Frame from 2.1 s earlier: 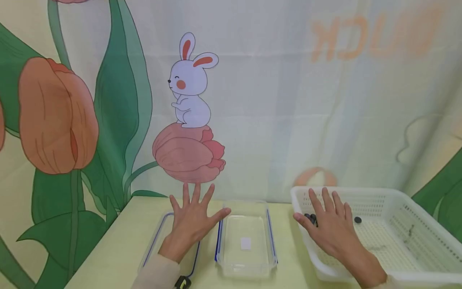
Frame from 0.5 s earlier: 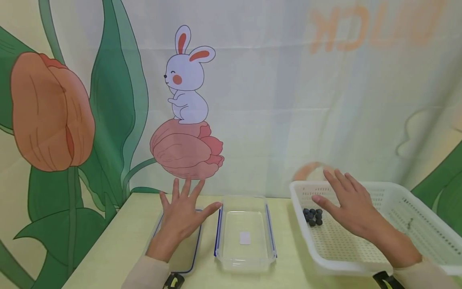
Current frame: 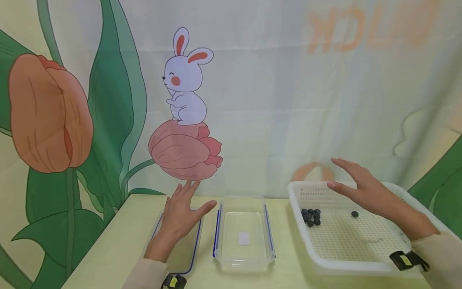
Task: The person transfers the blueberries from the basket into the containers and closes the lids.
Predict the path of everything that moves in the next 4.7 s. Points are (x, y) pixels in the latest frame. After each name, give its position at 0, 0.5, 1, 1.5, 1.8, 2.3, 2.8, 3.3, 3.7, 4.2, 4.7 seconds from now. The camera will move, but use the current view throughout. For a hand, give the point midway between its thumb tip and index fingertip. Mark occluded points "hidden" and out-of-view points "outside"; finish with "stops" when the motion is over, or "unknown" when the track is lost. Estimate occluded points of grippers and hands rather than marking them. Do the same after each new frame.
blueberry: (354, 214) (354, 214) (354, 214) (354, 214) (354, 214) (354, 214) (354, 215) (352, 212) (340, 197) (331, 184) (315, 180)
left hand: (209, 186) (211, 190) (216, 196) (220, 202) (222, 205) stops
right hand: (323, 170) (329, 173) (331, 180) (333, 186) (334, 193) (341, 201) (343, 206) (342, 205) (331, 192) (322, 181) (311, 177)

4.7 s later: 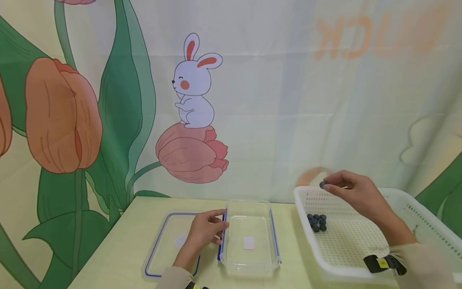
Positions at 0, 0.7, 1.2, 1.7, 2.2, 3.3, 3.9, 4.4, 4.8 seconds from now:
blueberry: (323, 185) (299, 194) (276, 205) (254, 224) (238, 244) (233, 270) stops
right hand: (317, 182) (295, 190) (273, 201) (253, 217) (238, 236) (238, 236) (275, 193) (297, 178) (301, 183)

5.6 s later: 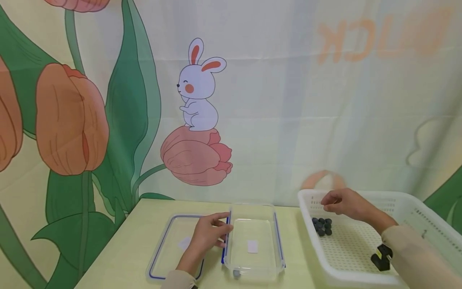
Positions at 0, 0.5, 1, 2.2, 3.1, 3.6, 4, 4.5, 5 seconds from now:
blueberry: (328, 222) (328, 222) (332, 224) (324, 196) (301, 191) (282, 209) (267, 221) (253, 239) (248, 257)
right hand: (316, 201) (320, 210) (323, 216) (316, 192) (297, 188) (279, 202) (265, 215) (250, 231) (245, 248)

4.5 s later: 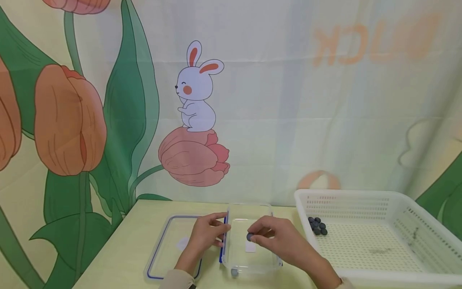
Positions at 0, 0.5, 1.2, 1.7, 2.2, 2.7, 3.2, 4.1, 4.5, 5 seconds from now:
blueberry: (250, 237) (245, 255) (241, 242) stops
blueberry: (324, 232) (324, 232) (324, 232) (324, 232) (324, 232) (324, 232) (324, 232) (325, 230) (321, 211) (313, 195)
right hand: (248, 230) (242, 247) (247, 239) (273, 209) (297, 196) (307, 201) (316, 213) (318, 223) (313, 205) (307, 191)

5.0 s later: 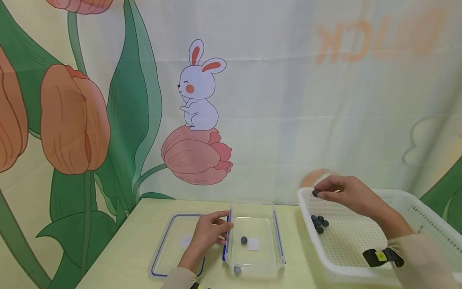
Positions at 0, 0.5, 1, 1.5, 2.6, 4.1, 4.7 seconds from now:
blueberry: (316, 193) (303, 200) (287, 213) (266, 234) (251, 267) stops
right hand: (310, 189) (299, 195) (284, 208) (263, 228) (250, 247) (303, 193) (315, 205)

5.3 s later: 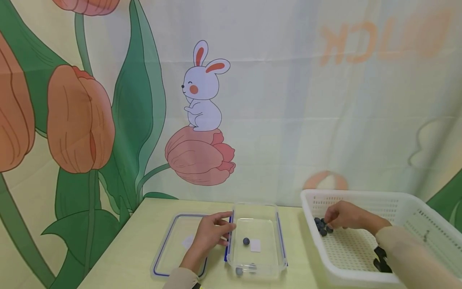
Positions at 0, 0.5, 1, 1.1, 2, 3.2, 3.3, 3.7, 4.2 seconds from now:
blueberry: (329, 228) (330, 229) (329, 206) (327, 201) (296, 207) (250, 257) (249, 259) (245, 270) (245, 270)
right hand: (320, 219) (322, 222) (320, 200) (319, 195) (293, 202) (248, 247) (247, 248) (246, 247) (258, 227)

